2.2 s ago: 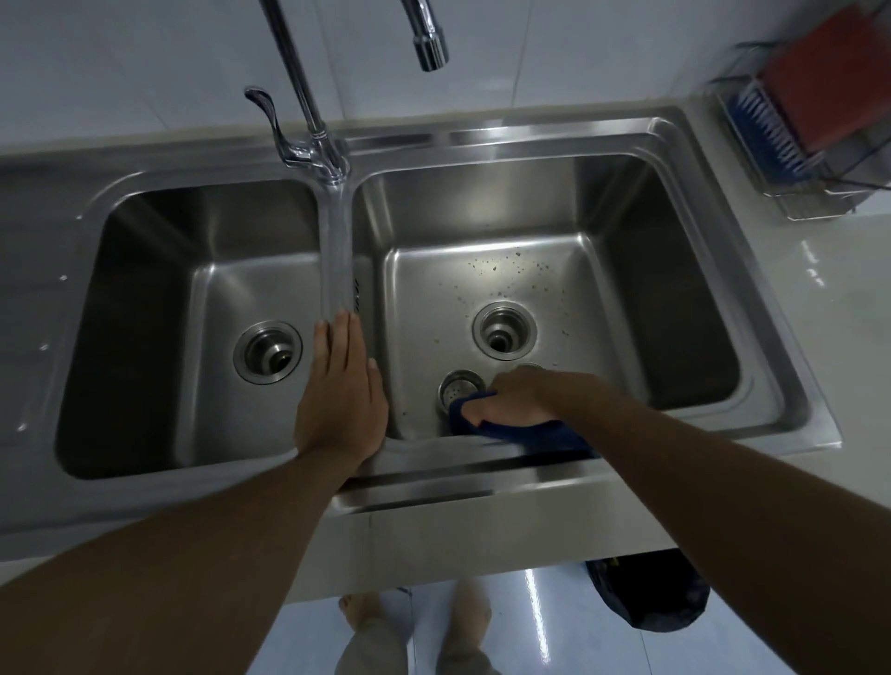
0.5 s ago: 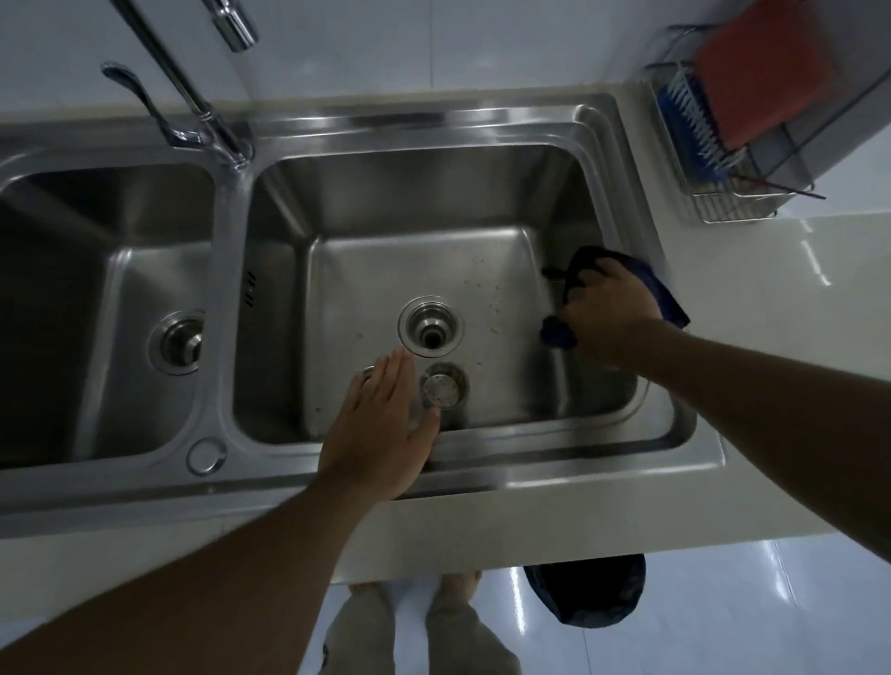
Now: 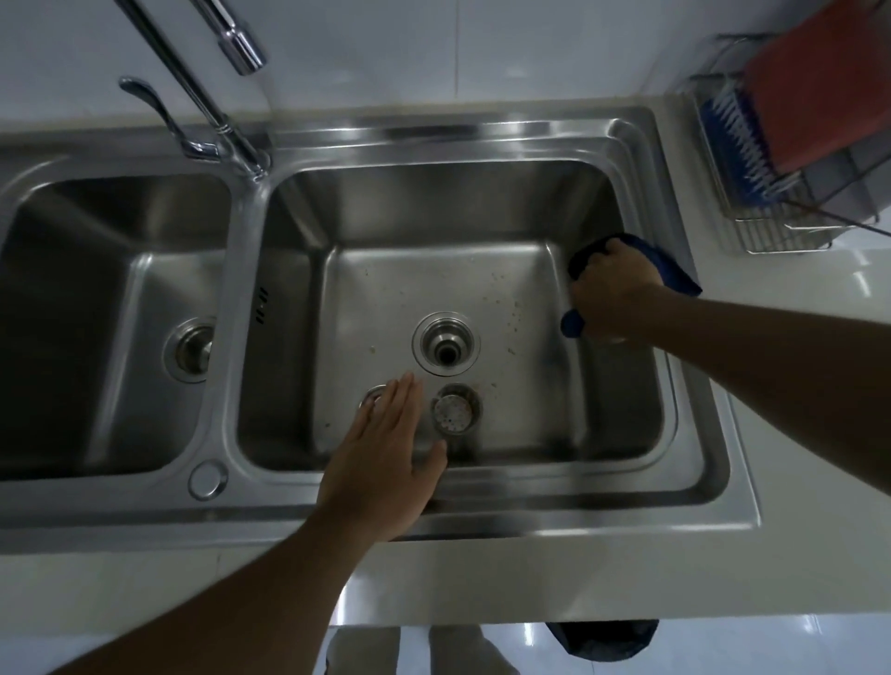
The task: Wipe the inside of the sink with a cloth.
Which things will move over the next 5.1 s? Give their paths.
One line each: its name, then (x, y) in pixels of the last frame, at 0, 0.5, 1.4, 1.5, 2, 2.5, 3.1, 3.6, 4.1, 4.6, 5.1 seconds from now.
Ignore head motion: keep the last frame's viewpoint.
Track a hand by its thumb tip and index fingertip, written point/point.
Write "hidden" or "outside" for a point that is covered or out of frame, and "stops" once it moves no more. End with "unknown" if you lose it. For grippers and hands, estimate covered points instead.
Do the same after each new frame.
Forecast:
blue and grey cloth: (629, 271) (616, 232) (597, 157) (575, 154) (355, 165) (321, 168) (489, 163) (444, 201) (478, 209) (577, 300) (514, 245)
left hand: (442, 438)/(415, 368) (438, 436)/(410, 365) (290, 284)/(256, 231) (280, 280)/(254, 232) (279, 280)/(254, 221) (284, 285)/(254, 224) (294, 286)/(256, 222) stops
right hand: (589, 320)/(609, 308) (576, 275)/(581, 256) (586, 187)/(604, 141) (563, 169)/(580, 127) (359, 185)/(343, 139) (333, 180)/(303, 145) (486, 180)/(447, 172) (436, 216)/(410, 219) (465, 233)/(458, 236) (560, 313)/(579, 298) (513, 255)/(521, 238)

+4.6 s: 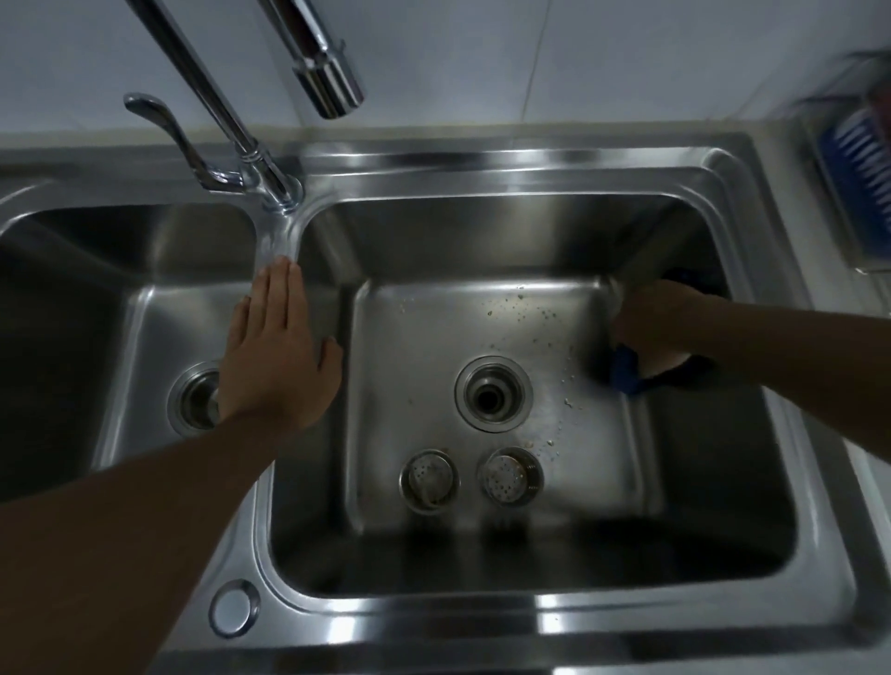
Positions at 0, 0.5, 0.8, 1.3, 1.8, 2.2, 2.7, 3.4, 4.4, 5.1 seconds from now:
blue and grey cloth: (657, 355) (565, 281) (501, 291) (357, 360) (385, 299) (524, 296) (448, 284) (454, 310) (568, 403) (565, 390)
metal sink strainer basket: (429, 479) (429, 479) (429, 479) (429, 479) (429, 479) (429, 479) (429, 479) (429, 479) (429, 479) (419, 380)
left hand: (327, 338)/(286, 266) (328, 337)/(285, 265) (330, 338)/(285, 264) (332, 338)/(284, 265) (331, 335)/(287, 265) (324, 336)/(286, 265) (315, 323)/(285, 262) (313, 319)/(288, 264) (320, 324)/(286, 262) (326, 321)/(285, 260)
right hand: (635, 368)/(660, 353) (576, 297)/(583, 277) (492, 319)/(526, 287) (415, 413)/(377, 380) (399, 347)/(399, 299) (530, 335)/(547, 293) (443, 321)/(476, 285) (465, 342)/(466, 298) (525, 392)/(552, 346) (436, 361)/(455, 389)

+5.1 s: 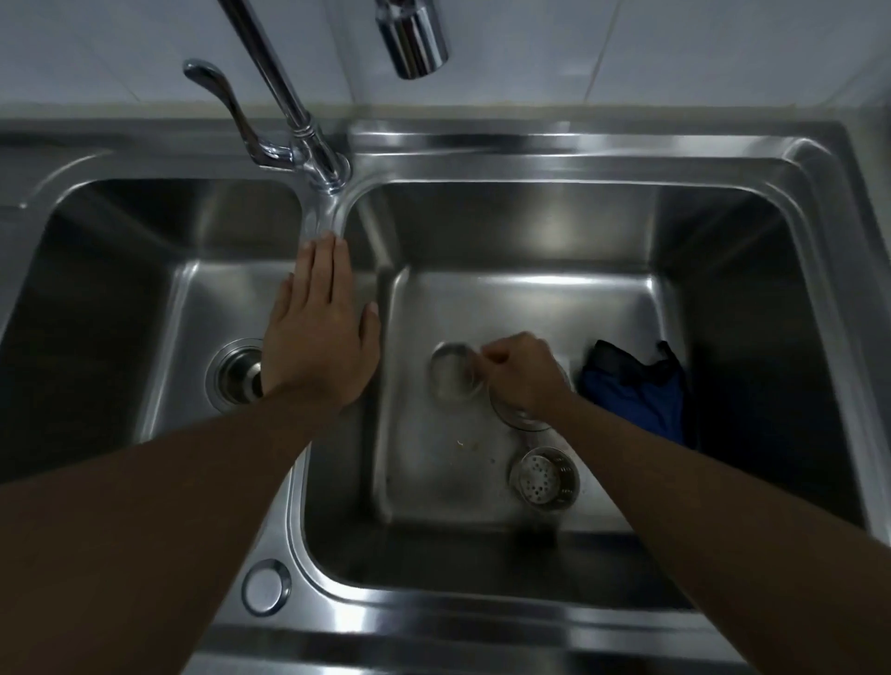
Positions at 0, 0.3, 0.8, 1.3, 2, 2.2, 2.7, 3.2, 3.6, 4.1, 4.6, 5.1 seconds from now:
blue and grey cloth: (638, 394) (638, 394) (638, 394) (638, 394) (638, 394) (638, 386) (612, 373) (479, 398) (414, 426) (497, 471) (643, 475) (544, 530)
metal sink strainer basket: (455, 372) (467, 302) stops
metal sink strainer basket: (543, 479) (543, 479) (543, 479) (537, 450) (536, 297) stops
right hand: (473, 353)/(491, 383) (486, 295)/(493, 318) (509, 388)/(516, 368) (539, 424)/(540, 426) (561, 294)/(588, 301) (584, 420)/(600, 369) (587, 390)/(587, 339) (442, 418)/(442, 373) (388, 466)/(383, 405) (506, 515)/(460, 486) (585, 478)/(578, 431) (500, 529)/(498, 512)

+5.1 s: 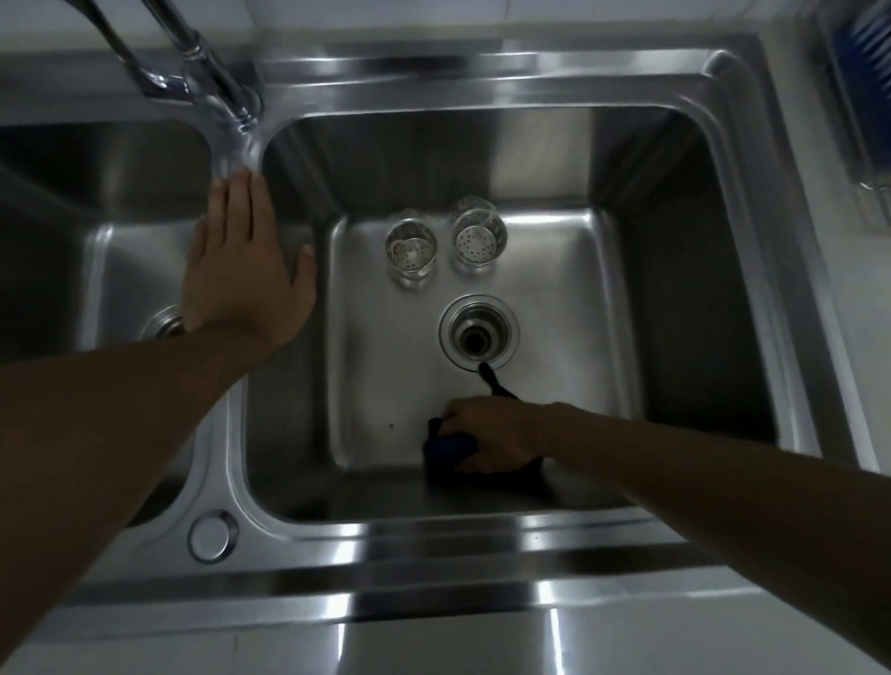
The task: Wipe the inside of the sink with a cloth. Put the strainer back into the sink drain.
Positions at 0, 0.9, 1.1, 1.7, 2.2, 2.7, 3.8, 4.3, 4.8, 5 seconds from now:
blue and grey cloth: (476, 443) (536, 379) (567, 382) (556, 456) (520, 457) (673, 374) hidden hidden hidden hidden
left hand: (303, 249)/(247, 177) (301, 248)/(246, 173) (300, 247)/(246, 172) (305, 246)/(247, 174) (300, 246)/(247, 175) (297, 244)/(248, 174) (476, 235)/(433, 305) unknown
right hand: (455, 464)/(455, 450) (532, 401)/(510, 368) (566, 408)/(546, 365) (497, 460)/(515, 443) (462, 470)/(462, 449) (622, 407)/(610, 383) (687, 203)/(679, 239) unknown

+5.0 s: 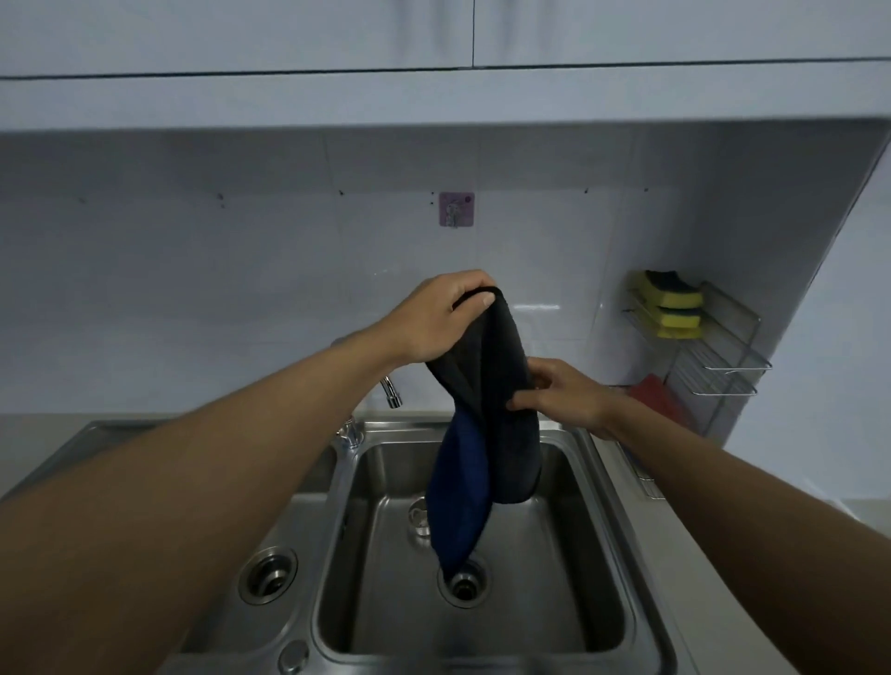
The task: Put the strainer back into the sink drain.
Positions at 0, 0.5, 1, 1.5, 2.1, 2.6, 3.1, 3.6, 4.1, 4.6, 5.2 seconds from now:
blue and grey cloth: (483, 418) (477, 444) (441, 429) (435, 405) (433, 395) (440, 373) (471, 332) (450, 420) (454, 402) (491, 403) (478, 391)
left hand: (488, 294)/(495, 304) (422, 309)/(432, 320) (371, 327)/(378, 340) (378, 324)/(381, 314) (358, 299)/(366, 299) (381, 312)/(396, 304) (431, 370)/(427, 378) (467, 343)/(439, 352) (448, 330)/(442, 356) (466, 335)/(462, 317) (501, 284)/(492, 274)
right hand: (508, 400)/(496, 382) (518, 415)/(513, 405) (485, 370)/(477, 339) (408, 318)/(406, 322) (424, 295)/(432, 283) (417, 269)/(416, 285) (490, 239)/(498, 244) (437, 411)/(459, 426) (462, 314)/(453, 328) (492, 307)/(477, 317) (533, 294)/(531, 307)

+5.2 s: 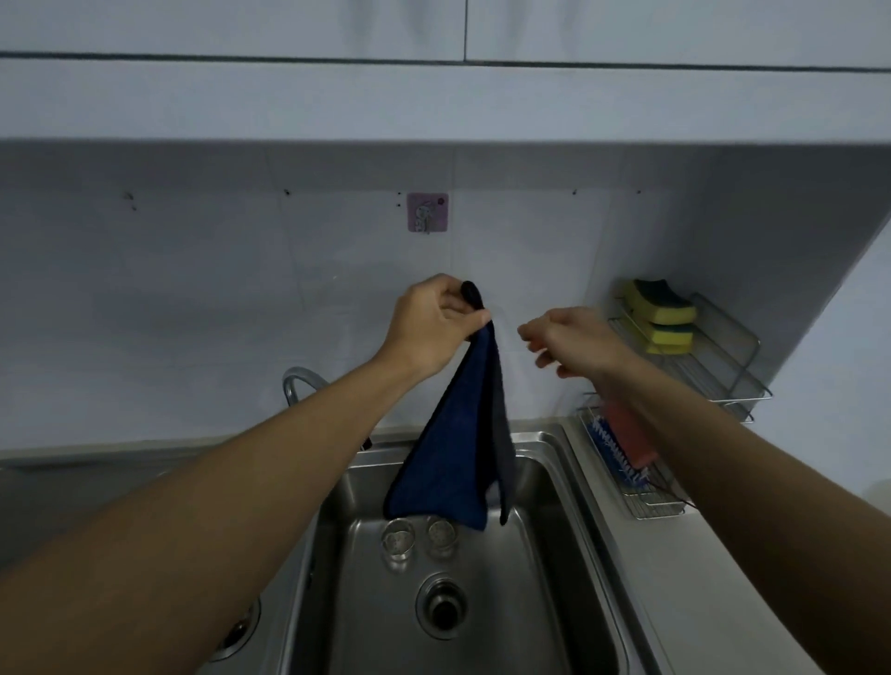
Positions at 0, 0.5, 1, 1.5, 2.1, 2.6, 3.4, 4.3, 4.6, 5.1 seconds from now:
blue and grey cloth: (459, 431) (452, 449) (431, 361) (428, 373) (425, 381) (436, 426) stops
metal sink strainer basket: (398, 539) (398, 539) (398, 539) (398, 539) (398, 539) (398, 539) (398, 539) (397, 537) (400, 563) (402, 563)
left hand: (487, 317)/(476, 304) (455, 297)/(465, 303) (423, 244)/(426, 250) (425, 256)/(427, 259) (406, 312)/(416, 305) (405, 362)/(399, 343) (380, 542)/(376, 526) (380, 544)/(383, 535) (390, 552)/(382, 552) (379, 571)/(382, 562)
right hand: (523, 326)/(520, 340) (464, 288)/(458, 291) (435, 236)/(436, 249) (430, 245)/(433, 258) (456, 305)/(450, 309) (435, 349)/(450, 325) (435, 513)/(451, 500) (396, 555)/(399, 550) (406, 557)/(411, 575) (417, 569)/(412, 564)

